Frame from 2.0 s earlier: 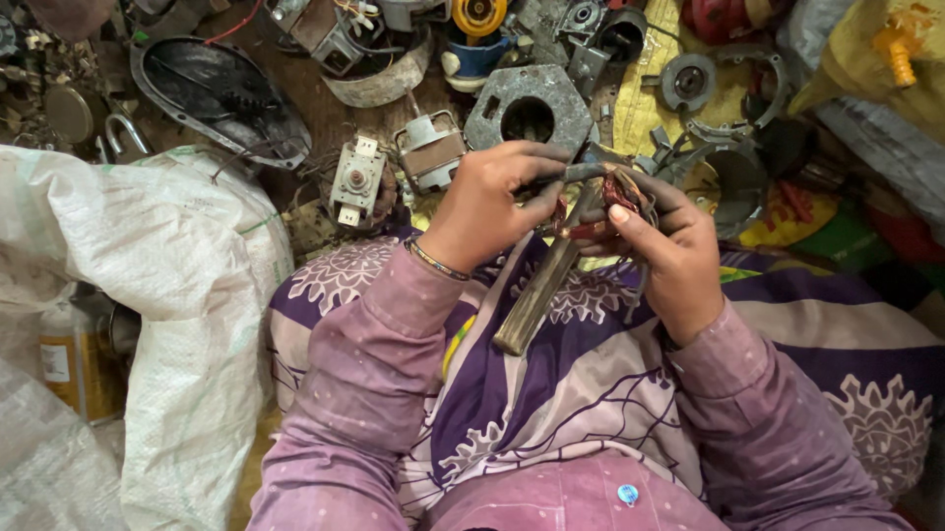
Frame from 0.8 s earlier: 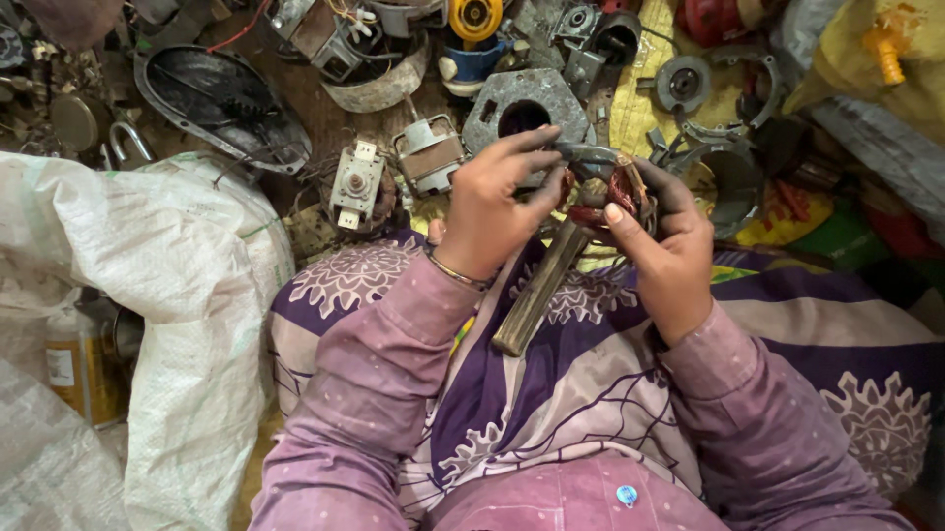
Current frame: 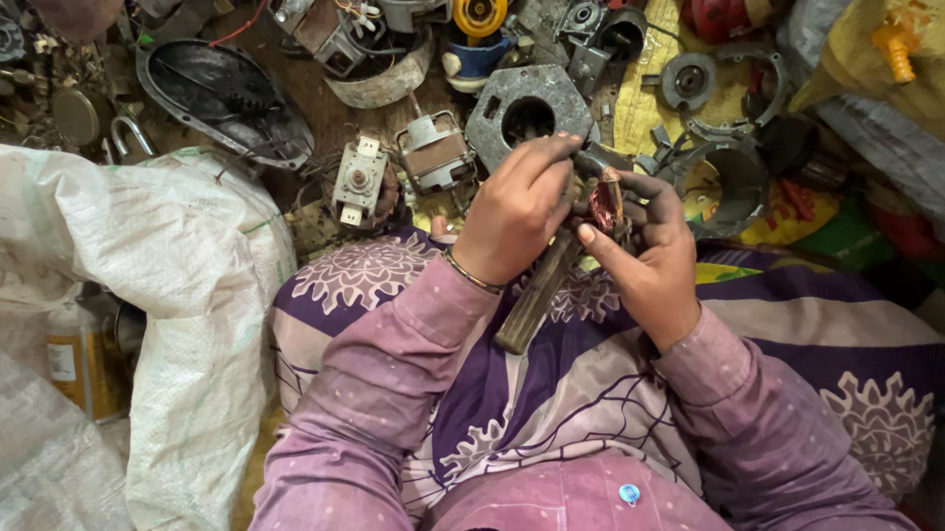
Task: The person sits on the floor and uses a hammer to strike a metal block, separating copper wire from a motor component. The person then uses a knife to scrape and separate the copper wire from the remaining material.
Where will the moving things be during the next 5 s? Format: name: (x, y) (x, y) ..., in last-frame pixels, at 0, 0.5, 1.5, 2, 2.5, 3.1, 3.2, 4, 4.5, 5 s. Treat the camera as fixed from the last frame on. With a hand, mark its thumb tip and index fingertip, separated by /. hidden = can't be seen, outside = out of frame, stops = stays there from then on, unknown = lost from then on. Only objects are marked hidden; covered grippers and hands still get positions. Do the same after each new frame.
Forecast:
motor stator piece with copper winding: (600, 196) (593, 198) (591, 202) (591, 202) (597, 191) (597, 189) (595, 190) (578, 200) (602, 182) (579, 179)
left hand: (569, 186)/(571, 159) (566, 185)/(562, 150) (563, 183)/(558, 164) (564, 190)/(566, 142) (473, 106)/(459, 94) (559, 175)/(557, 150) (559, 174)/(555, 142) (527, 155)/(543, 145) (553, 165)/(555, 143) (551, 160)/(562, 138)
right hand: (585, 233)/(616, 179) (583, 231)/(607, 177) (578, 239)/(606, 179) (578, 235)/(603, 178) (603, 217)/(614, 173) (605, 216)/(611, 169) (601, 218)/(608, 170) (579, 230)/(596, 182) (619, 208)/(619, 168) (608, 204)/(601, 169)

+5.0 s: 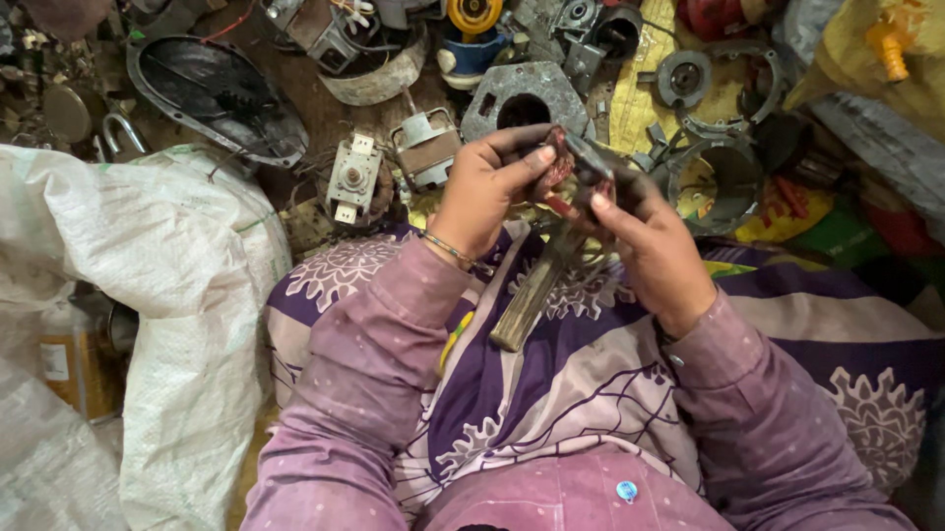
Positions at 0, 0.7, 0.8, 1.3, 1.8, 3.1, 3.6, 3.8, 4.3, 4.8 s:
motor stator piece with copper winding: (576, 174) (572, 215) (571, 218) (571, 225) (566, 228) (566, 221) (579, 197) (583, 195) (586, 185) (578, 151)
left hand: (547, 154)/(558, 133) (565, 179)/(576, 163) (566, 182)/(577, 167) (567, 195)/(582, 181) (562, 184)/(578, 172) (563, 175)/(579, 163) (569, 162)/(567, 145) (582, 195)/(560, 138) (576, 181)/(555, 141) (542, 146)/(549, 127)
right hand: (605, 198)/(598, 164) (595, 205)/(599, 190) (594, 210)/(600, 195) (583, 229)/(610, 215) (619, 200)/(618, 182) (606, 210)/(605, 189) (605, 206)/(595, 187) (609, 202)/(601, 184) (632, 183)/(599, 177) (591, 221)/(586, 167)

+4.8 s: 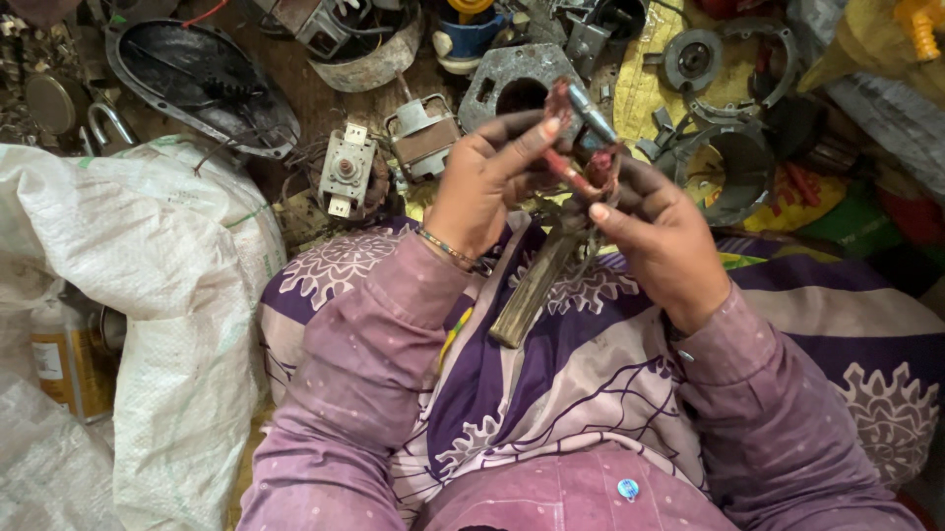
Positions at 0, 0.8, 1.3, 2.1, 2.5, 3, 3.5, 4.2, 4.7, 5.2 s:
motor stator piece with copper winding: (582, 139) (541, 125) (537, 126) (548, 131) (547, 129) (516, 115) (523, 114) (495, 123) (486, 132) (441, 163)
left hand: (544, 133)/(552, 113) (498, 101)/(516, 125) (523, 73)/(518, 120) (521, 104)/(537, 118) (516, 101)/(538, 112) (476, 86)/(494, 77) (531, 102)/(512, 88) (495, 72)/(484, 108) (479, 61)/(475, 97) (448, 67)/(475, 128)
right hand: (595, 211)/(589, 155) (579, 215)/(579, 215) (560, 228)/(581, 248) (612, 184)/(598, 163) (679, 158)/(563, 174) (525, 271)/(522, 236) (661, 160)/(653, 178) (511, 279)/(548, 291) (521, 286)/(548, 311) (526, 332)/(541, 299)

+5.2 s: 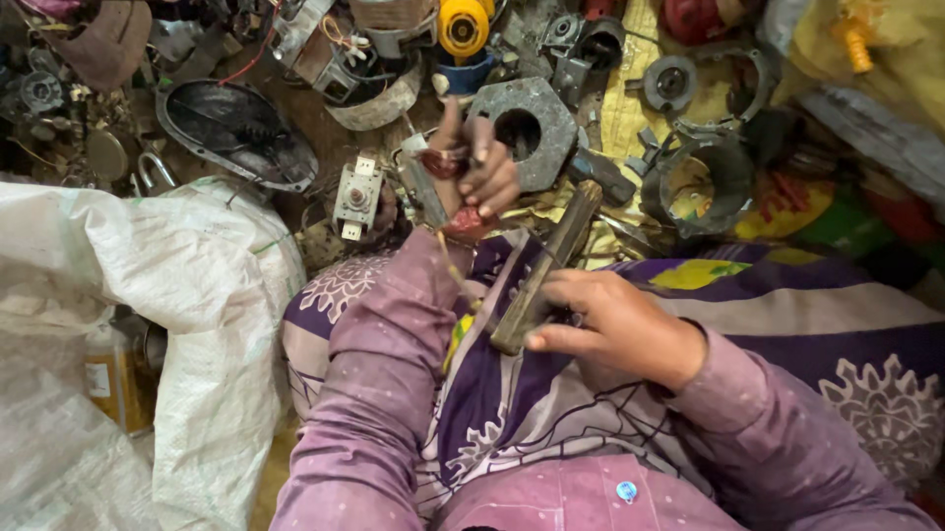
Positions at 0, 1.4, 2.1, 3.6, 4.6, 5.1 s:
motor stator piece with copper winding: (446, 189) (555, 209) (537, 156) (297, 89) (510, 78) (551, 122)
hammer with wooden handle: (554, 258) (554, 258) (554, 258) (554, 258) (554, 258) (588, 233)
left hand: (447, 101)/(474, 154) (515, 131)/(573, 161) (520, 143)/(529, 127) (252, 87)/(262, 72) (487, 101)/(486, 88) (536, 134)/(535, 124)
right hand: (531, 345)/(547, 312) (574, 248)/(566, 220) (598, 252)/(596, 185) (626, 191)/(646, 160) (594, 222)/(634, 195) (608, 182)/(598, 205)

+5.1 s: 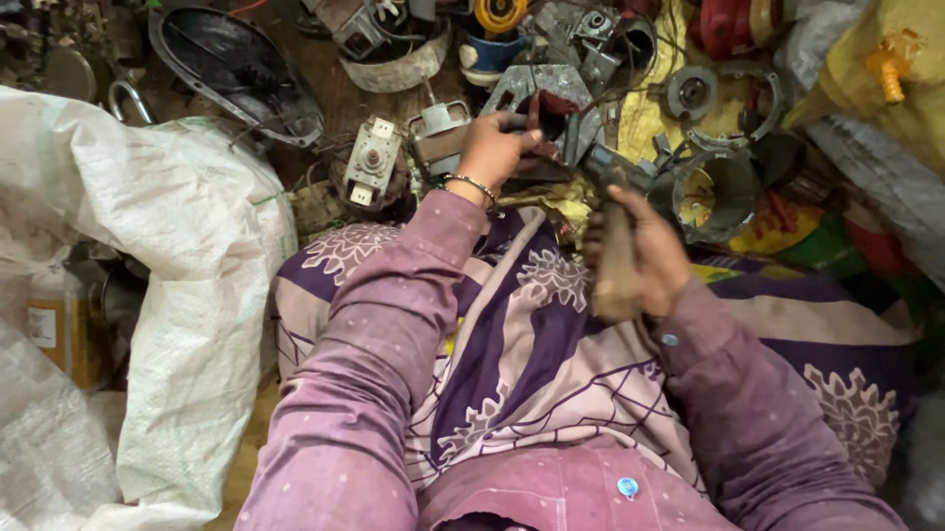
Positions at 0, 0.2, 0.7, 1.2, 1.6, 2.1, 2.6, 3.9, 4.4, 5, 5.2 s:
motor stator piece with copper winding: (554, 127) (552, 128) (552, 130) (548, 127) (554, 133) (557, 134) (561, 132) (559, 120) (553, 115) outside outside
hammer with wooden handle: (614, 229) (629, 238) (626, 226) (622, 222) (660, 213) (679, 197) (722, 199) (620, 211) (636, 247) (671, 207) (671, 207)
left hand: (538, 135)/(537, 126) (538, 136)/(535, 128) (541, 141)/(530, 132) (540, 143)/(536, 135) (539, 142)/(534, 135) (545, 146)/(537, 138) (547, 139)/(537, 133) (544, 132)/(538, 124) (532, 128)/(529, 105) outside outside
right hand: (611, 189)/(597, 211) (616, 217)/(617, 209) (585, 212)/(621, 152) (579, 209)/(607, 152) (612, 227)/(650, 162) (638, 206)/(680, 144) (688, 249)/(712, 187) (597, 209)/(619, 187) (613, 272)/(638, 229) outside outside

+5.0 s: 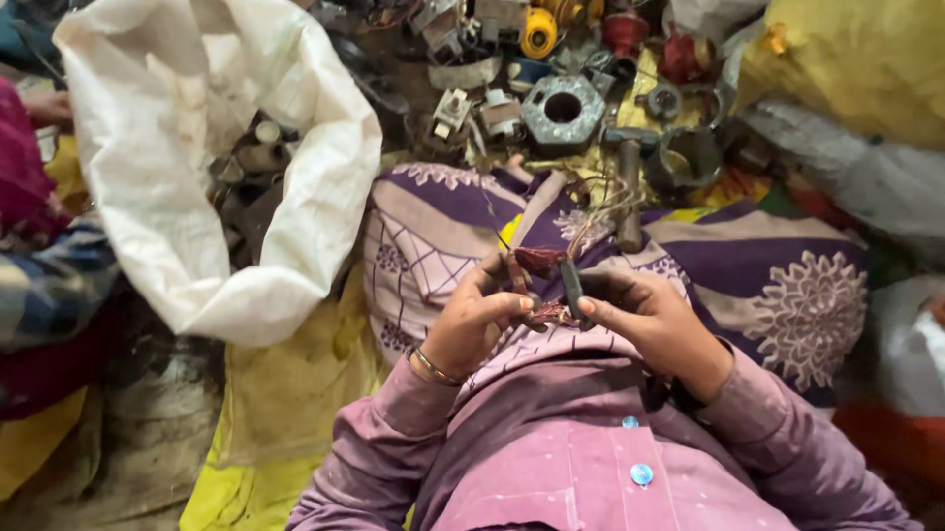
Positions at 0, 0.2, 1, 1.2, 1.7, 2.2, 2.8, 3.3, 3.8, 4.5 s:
motor stator piece with copper winding: (545, 286) (541, 341) (520, 408) (522, 362) (494, 156) (505, 184) (524, 204) (527, 213) (520, 214) (519, 218)
left hand: (523, 304)/(534, 260) (510, 369)/(525, 319) (487, 407)/(505, 389) (491, 340)/(517, 336) (460, 148)/(479, 142) (484, 152)/(506, 140) (508, 172)/(525, 181) (513, 180)/(527, 190) (510, 179)/(522, 192) (510, 191)/(524, 199)
right hand: (585, 304)/(569, 286) (592, 363)/(566, 337) (576, 433)/(554, 393) (575, 388)/(555, 353) (586, 271)/(573, 249) (534, 222)/(528, 212) (544, 216)/(546, 199) (553, 211)/(552, 198) (542, 222)/(539, 208) (535, 239)/(532, 213)

